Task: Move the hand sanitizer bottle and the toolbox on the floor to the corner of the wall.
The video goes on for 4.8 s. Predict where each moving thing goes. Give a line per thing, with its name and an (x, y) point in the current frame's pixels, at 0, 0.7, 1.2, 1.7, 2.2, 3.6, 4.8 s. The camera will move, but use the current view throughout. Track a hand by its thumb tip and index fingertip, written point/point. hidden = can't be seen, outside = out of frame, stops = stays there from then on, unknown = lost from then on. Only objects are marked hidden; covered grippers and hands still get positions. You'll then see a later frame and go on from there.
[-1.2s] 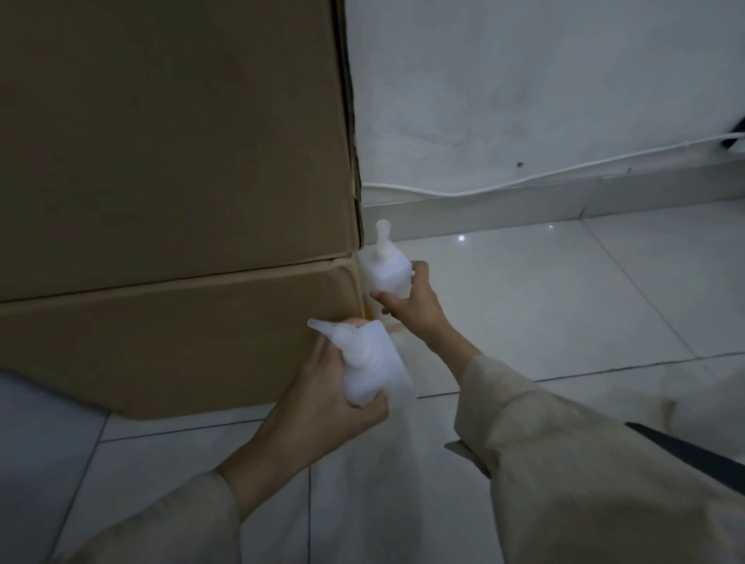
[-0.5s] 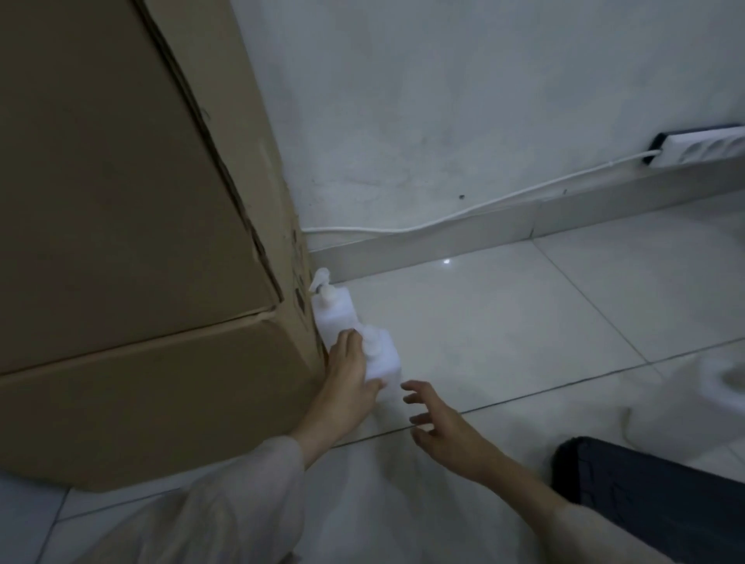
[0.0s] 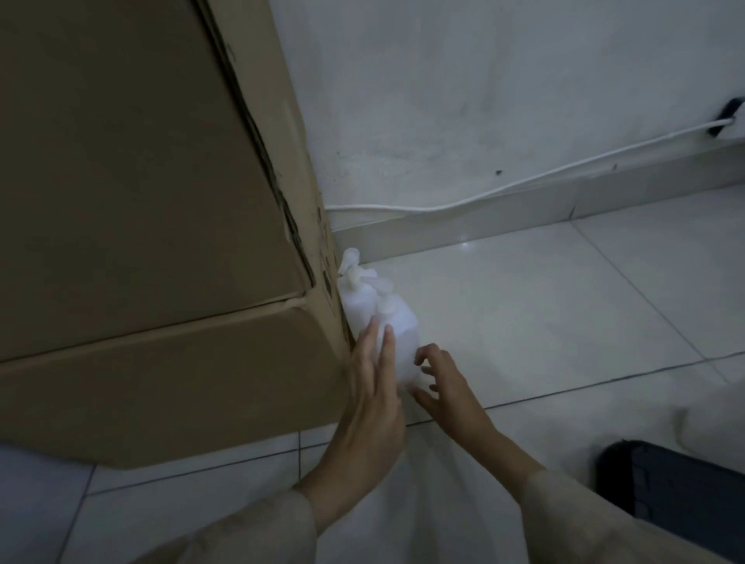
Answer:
white pump sanitizer bottle: (357, 300) (359, 253) (353, 231) stops
white pump sanitizer bottle: (397, 334) (357, 291) (352, 269) (360, 264) stops
white pump sanitizer bottle: (717, 428) (717, 428) (717, 428) (717, 428) (717, 428) (386, 327) (361, 305)
left hand: (385, 396)/(396, 328) (379, 340)/(384, 300) (378, 331)/(378, 291) (405, 334)/(407, 297) (654, 364)/(669, 338) (390, 393)/(388, 358) (458, 393)/(461, 347)
right hand: (412, 394)/(411, 366) (378, 366)/(372, 333) (370, 335)/(365, 313) (490, 379)/(470, 366) outside (397, 354)/(407, 313) (540, 406)/(528, 392)

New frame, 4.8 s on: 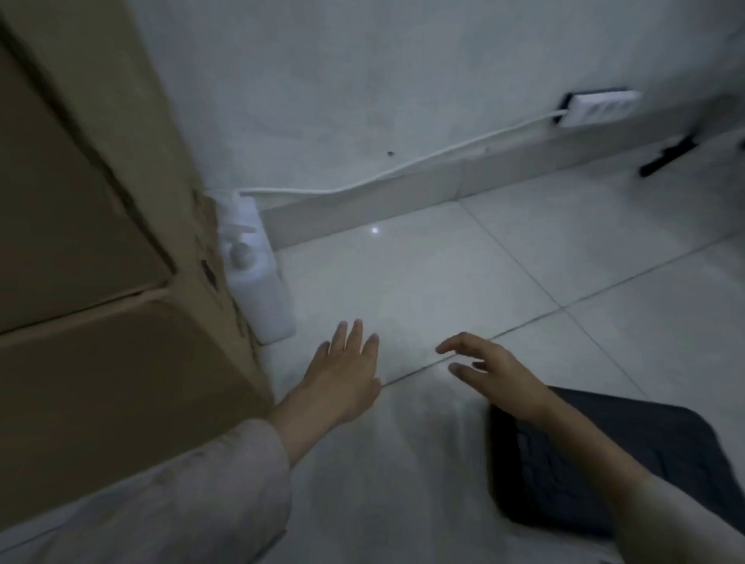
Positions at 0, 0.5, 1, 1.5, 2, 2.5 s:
black toolbox with green latch: (617, 463) (627, 476) (596, 456) (446, 345) (349, 282) (331, 270)
left hand: (374, 372)/(374, 326) (568, 552)/(577, 427) (513, 491)/(497, 379) (417, 365)/(380, 352) (368, 340)/(328, 299) (346, 343)/(331, 306)
right hand: (448, 371)/(436, 359) (714, 491)/(723, 487) (673, 455)/(646, 464) (488, 348)/(483, 366) (365, 305)/(359, 308) (354, 319)/(340, 321)

